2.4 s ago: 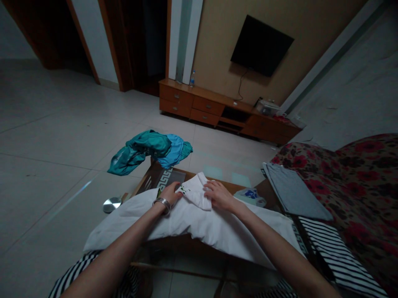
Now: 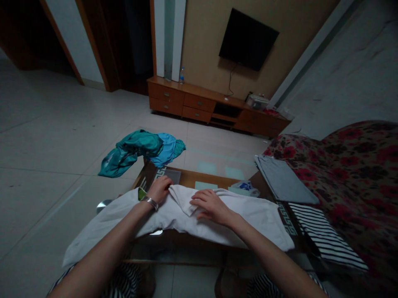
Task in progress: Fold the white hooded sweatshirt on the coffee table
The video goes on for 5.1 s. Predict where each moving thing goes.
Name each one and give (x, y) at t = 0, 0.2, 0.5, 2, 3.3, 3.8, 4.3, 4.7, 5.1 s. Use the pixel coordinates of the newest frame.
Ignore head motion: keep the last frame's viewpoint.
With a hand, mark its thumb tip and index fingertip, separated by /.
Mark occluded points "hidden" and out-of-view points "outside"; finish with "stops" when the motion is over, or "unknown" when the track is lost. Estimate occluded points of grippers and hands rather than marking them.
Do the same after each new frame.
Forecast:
white hooded sweatshirt: (192, 217) (193, 217) (191, 215) (191, 217) (198, 214) (197, 215) (198, 223) (199, 221) (196, 224)
left hand: (169, 188)/(173, 187) (168, 189)/(172, 189) (170, 187)/(173, 184) (178, 195)/(186, 192) (183, 203)/(186, 192) (186, 217)/(189, 200) (160, 200)/(161, 192) (108, 230)/(103, 221) (100, 230)/(103, 227)
right hand: (198, 212)/(193, 201) (218, 197)/(211, 187) (213, 195)/(208, 191) (198, 201)/(195, 196) (235, 199)/(234, 189) (263, 213)/(261, 204) unknown

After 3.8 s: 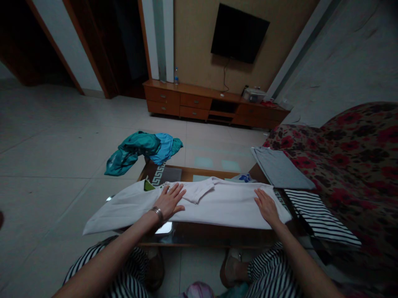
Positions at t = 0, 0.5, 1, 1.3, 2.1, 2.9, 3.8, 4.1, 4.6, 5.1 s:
white hooded sweatshirt: (195, 205) (194, 210) (195, 208) (192, 211) (192, 210) (192, 207) (189, 207) (193, 206) (197, 206) (220, 207)
left hand: (184, 207)/(186, 192) (159, 192)/(160, 185) (116, 220)/(111, 213) (109, 218)/(111, 216) (94, 225)/(93, 229) (85, 228)/(85, 229) (86, 228)/(86, 234) (87, 229)/(85, 235) (111, 222)/(108, 215) (160, 196)/(163, 188)

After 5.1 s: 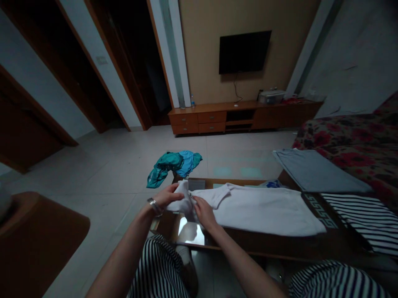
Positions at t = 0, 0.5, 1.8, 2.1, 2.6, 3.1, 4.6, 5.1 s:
white hooded sweatshirt: (234, 207) (255, 206) (251, 207) (251, 205) (253, 205) (253, 206) stops
left hand: (183, 196)/(185, 191) (227, 211)/(228, 202) (195, 202)/(202, 196) (195, 194)/(197, 194) (196, 195)/(195, 196) (195, 192)/(193, 194) (203, 211)/(204, 206) (202, 210)/(204, 207)
right hand: (196, 206)/(192, 198) (246, 211)/(243, 205) (214, 199)/(211, 192) (209, 199)/(206, 191) (210, 205)/(209, 202) (214, 203)/(210, 200) (218, 203)/(211, 199) (219, 204)/(208, 198)

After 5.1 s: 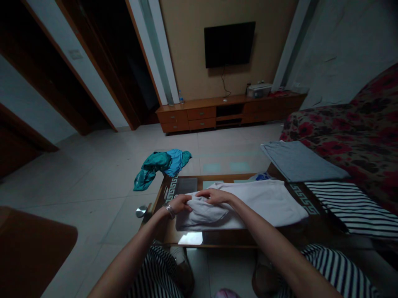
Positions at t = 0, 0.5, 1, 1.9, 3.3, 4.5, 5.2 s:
white hooded sweatshirt: (243, 204) (243, 203) (243, 202) (243, 203) (237, 205) (234, 206) (232, 204)
left hand: (190, 211)/(192, 208) (188, 212)/(192, 206) (189, 218)/(192, 213) (197, 211)/(196, 213) (201, 211)/(201, 199) (186, 203)/(179, 195) (227, 199)/(223, 189)
right hand: (206, 204)/(195, 198) (216, 203)/(211, 207) (211, 196)/(203, 186) (208, 207)/(203, 211) (208, 207)/(212, 203) (230, 206)/(228, 197) (284, 199)/(295, 198)

